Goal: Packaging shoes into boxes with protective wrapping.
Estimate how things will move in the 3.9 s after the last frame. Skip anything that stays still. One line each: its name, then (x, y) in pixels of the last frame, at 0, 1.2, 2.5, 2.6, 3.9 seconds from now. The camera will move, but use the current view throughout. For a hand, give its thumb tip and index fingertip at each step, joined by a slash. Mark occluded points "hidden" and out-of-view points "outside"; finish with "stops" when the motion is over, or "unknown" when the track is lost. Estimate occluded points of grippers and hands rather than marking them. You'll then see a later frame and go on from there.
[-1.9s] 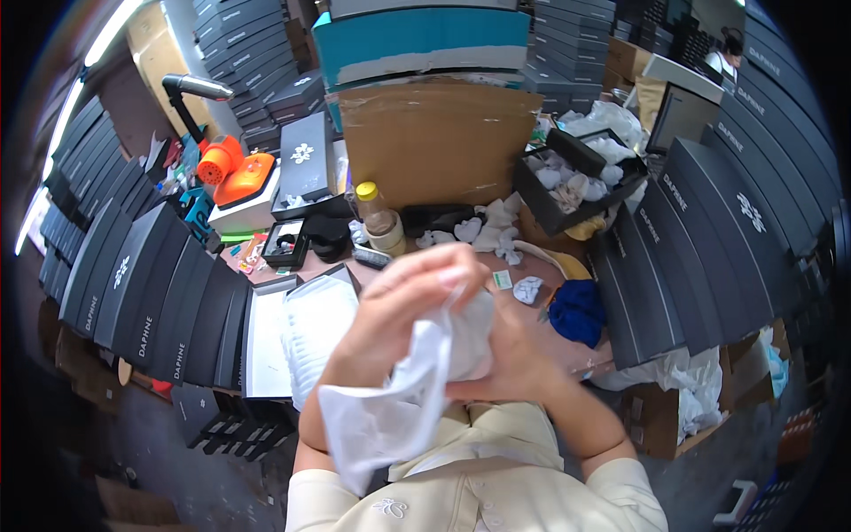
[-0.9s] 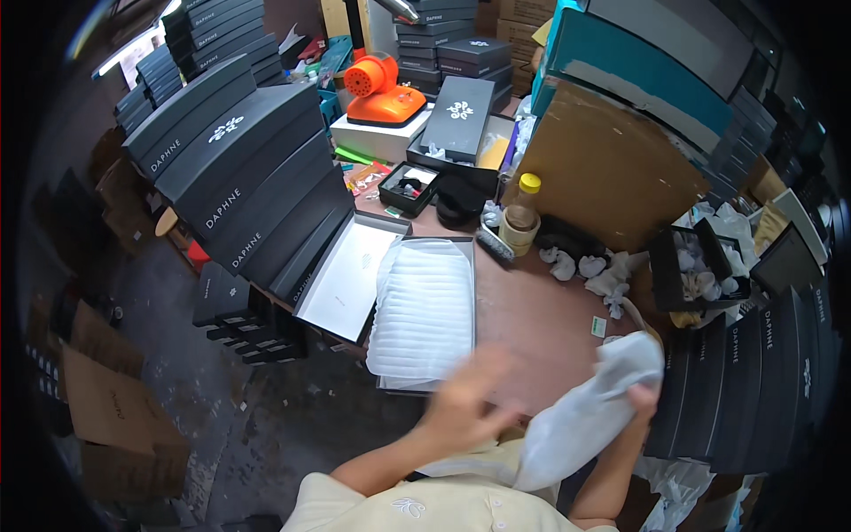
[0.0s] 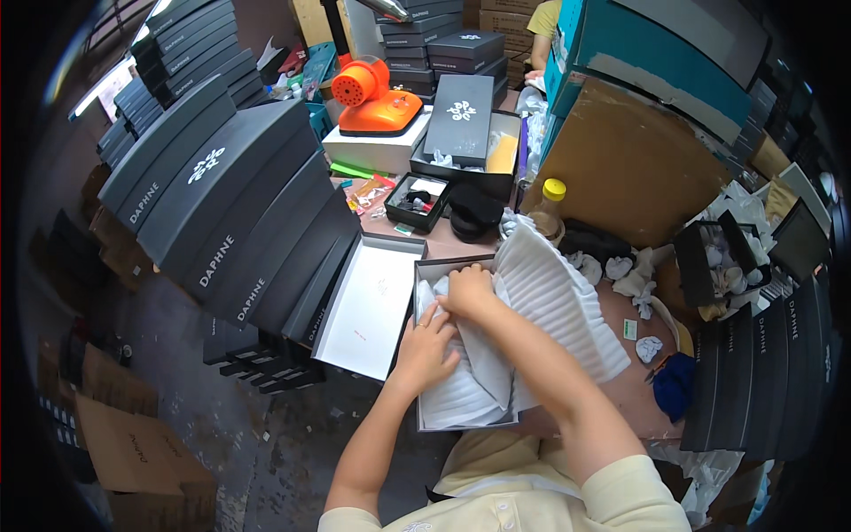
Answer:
gray shoebox base: (465, 348) (434, 357) (456, 356) (455, 356) hidden
gray shoebox lid with logo: (368, 306) (494, 339) (454, 344) (453, 345) hidden
left hand: (451, 346)/(449, 326) (420, 357)/(426, 336) (405, 338)/(414, 334) (405, 340)/(416, 336) (719, 369)/(750, 329)
right hand: (438, 301)/(452, 278) (546, 318)/(522, 317) (493, 332)/(504, 319) (494, 335)/(504, 322) unknown

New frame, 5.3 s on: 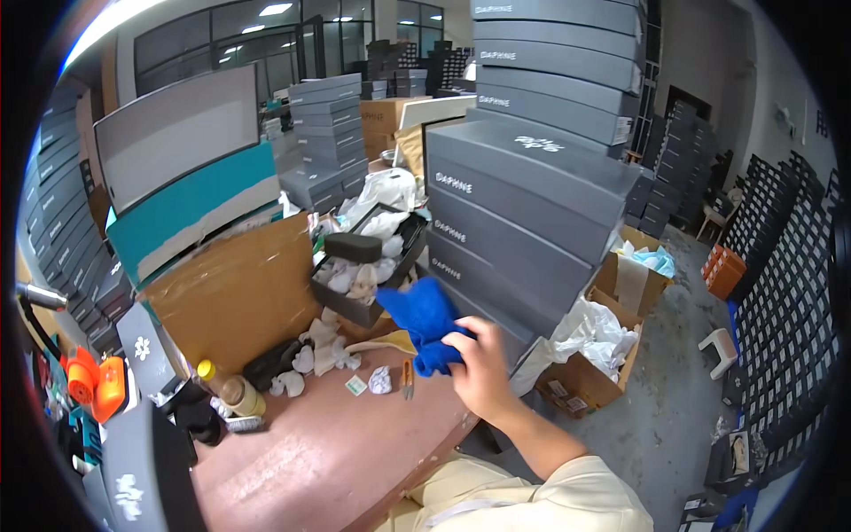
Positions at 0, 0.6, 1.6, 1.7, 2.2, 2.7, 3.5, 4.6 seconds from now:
gray shoebox base: (519, 213) (519, 213) (519, 213) (519, 213) (530, 233) (500, 217) stops
gray shoebox lid with logo: (532, 157) (532, 157) (534, 173) (540, 172) (542, 164) (514, 168) stops
blue cloth: (428, 323) (618, 209) (523, 144) (566, 158) (633, 209) (423, 415) (292, 446) (442, 452)
gray shoebox base: (182, 472) (319, 462) hidden hidden hidden hidden (310, 506) (332, 476)
gray shoebox lid with logo: (136, 479) (280, 470) hidden hidden hidden hidden (305, 500) (296, 495)
left hand: outside outside (427, 135)/(430, 161) (428, 135)/(432, 160) (514, 156)/(517, 143) (403, 151)/(421, 149) outside outside
right hand: (453, 360)/(448, 338) (615, 187)/(605, 155) (520, 140)/(515, 133) (563, 153)/(557, 144) (645, 168)/(637, 165) (423, 361)/(435, 353) (266, 453)/(254, 432) (417, 444)/(407, 426)

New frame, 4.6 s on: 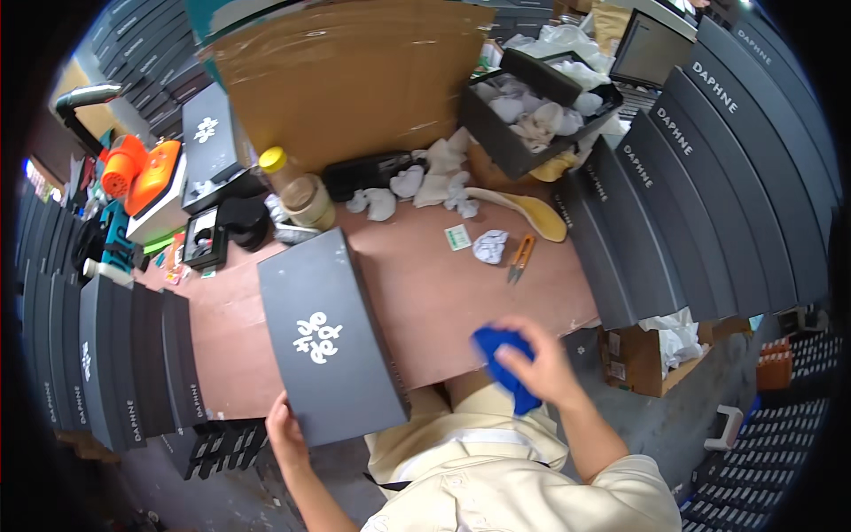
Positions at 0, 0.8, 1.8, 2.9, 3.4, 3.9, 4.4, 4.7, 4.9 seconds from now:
blue cloth: (508, 362) (567, 281) stops
gray shoebox base: (372, 332) (376, 343) (263, 321) stops
gray shoebox lid with logo: (319, 338) (306, 325) (214, 356) stops
white ribbed foam sheet: hidden hidden (312, 339) (370, 296) (273, 272) stops
white shoe bag: hidden hidden hidden (304, 300) (323, 339) (272, 351) (318, 348) (373, 357) (357, 368)
black high-heeled shoe: hidden hidden hidden hidden (344, 329) (312, 292) (341, 330) (376, 344) (370, 358)
left hand: (284, 407)/(292, 386) (248, 390)/(261, 372) (283, 361)/(273, 352) (380, 355)/(367, 322) (349, 381)/(338, 373) (260, 386)/(236, 345) (228, 382)/(231, 335) (250, 364)/(271, 319) (272, 374)/(289, 334)
right hand: (500, 351)/(500, 321) (385, 351)/(365, 352) (356, 355)/(358, 343) (449, 320)/(456, 293) (342, 312)/(339, 290) (294, 341)/(294, 308) (467, 288)/(467, 278) (486, 359)/(468, 319) (458, 394)/(441, 322)

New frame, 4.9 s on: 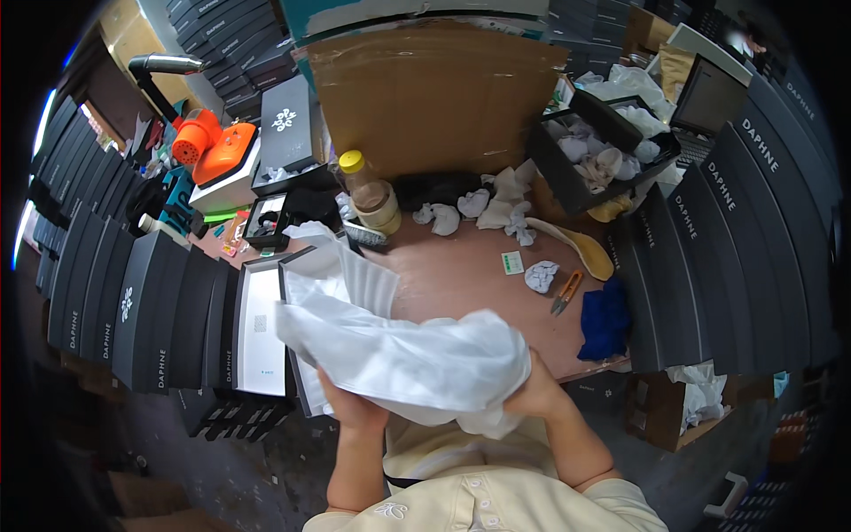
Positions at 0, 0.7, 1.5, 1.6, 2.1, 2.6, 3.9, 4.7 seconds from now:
white ribbed foam sheet: (346, 273) (346, 273) (346, 273) (346, 273) (335, 315) (153, 309) (196, 323) (196, 323)
white shoe bag: (406, 362) (387, 360) (194, 302) (214, 306) (285, 394) (369, 405) hidden (328, 293)
black high-heeled shoe: (412, 359) (418, 369) (503, 288) (488, 294) stops
white shoe bag: hidden hidden hidden hidden hidden hidden (375, 308) (358, 385)
black high-heeled shoe: hidden hidden hidden hidden hidden hidden (397, 316) (445, 386)
left hand: (318, 356)/(342, 322) (262, 307)/(283, 299) (153, 394)/(153, 391) (209, 391)/(200, 388) (334, 422)/(303, 406) (350, 374)/(360, 363) (279, 306)/(295, 276) (216, 333)/(234, 322)
right hand: (488, 405)/(486, 337) (476, 367)/(479, 345) (528, 324)/(532, 293) (516, 330)/(524, 294) (365, 313)/(347, 282) (192, 343)/(189, 335) (499, 345)/(497, 318) (493, 408)/(472, 362)

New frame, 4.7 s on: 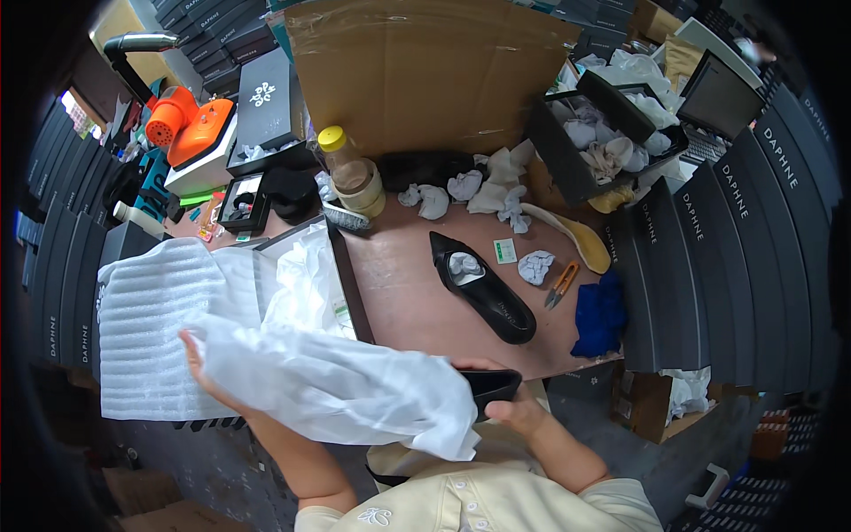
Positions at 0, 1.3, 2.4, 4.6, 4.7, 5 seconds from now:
white shoe bag: (339, 386) (269, 307) stops
black high-heeled shoe: (432, 388) (405, 331) (410, 334) stops
left hand: (187, 336)/(205, 322) (452, 371)/(424, 365) (454, 377)/(432, 373) (516, 327)/(513, 297) (514, 329)/(513, 300) (519, 331)/(519, 310)
right hand: (484, 413)/(460, 361) (410, 302)/(410, 294) (414, 319)/(415, 316) (472, 264)/(471, 246) (470, 264)/(470, 248) (468, 268)/(471, 257)

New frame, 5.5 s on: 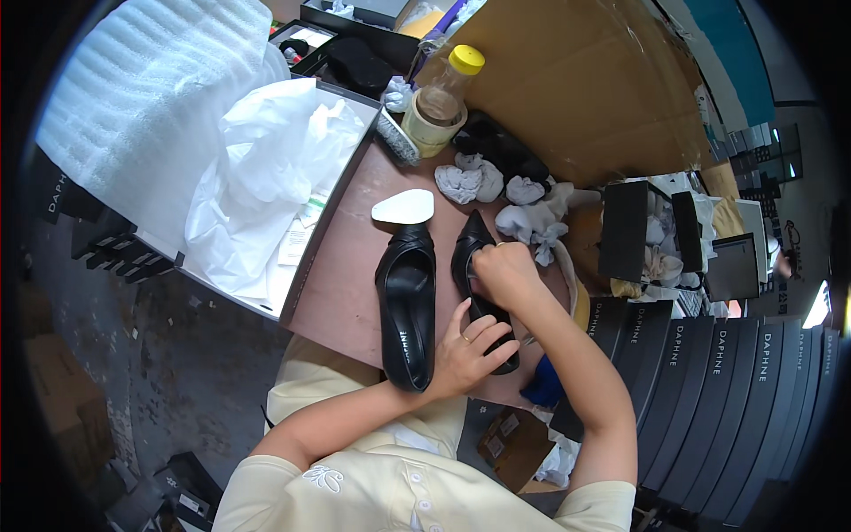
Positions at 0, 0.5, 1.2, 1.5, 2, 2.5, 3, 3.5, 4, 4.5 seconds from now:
black high-heeled shoe: (481, 293) (483, 284) (480, 296) (477, 297) (476, 297) (479, 296) (478, 291) (525, 301) (522, 399) (504, 402)
black high-heeled shoe: (406, 306) (406, 306) (406, 306) (406, 306) (406, 306) (406, 306) (419, 296) (476, 354) (348, 316) (361, 331)
left hand: (488, 365)/(513, 343) (490, 347)/(511, 319) (497, 375)/(515, 360) (503, 385)/(515, 368) (503, 386)/(517, 369) (503, 379)/(519, 340) (437, 326)/(440, 314) (419, 356)/(400, 333) (342, 393)/(340, 319) (343, 395)/(351, 331)
right hand: (482, 279)/(486, 270) (495, 291)/(503, 268) (440, 299)/(463, 273) (426, 296)/(460, 285) (422, 291)/(463, 284) (531, 291)/(512, 282) (509, 316)/(474, 313) (464, 407)/(539, 360) (585, 436)/(526, 433) (570, 432)/(517, 433)

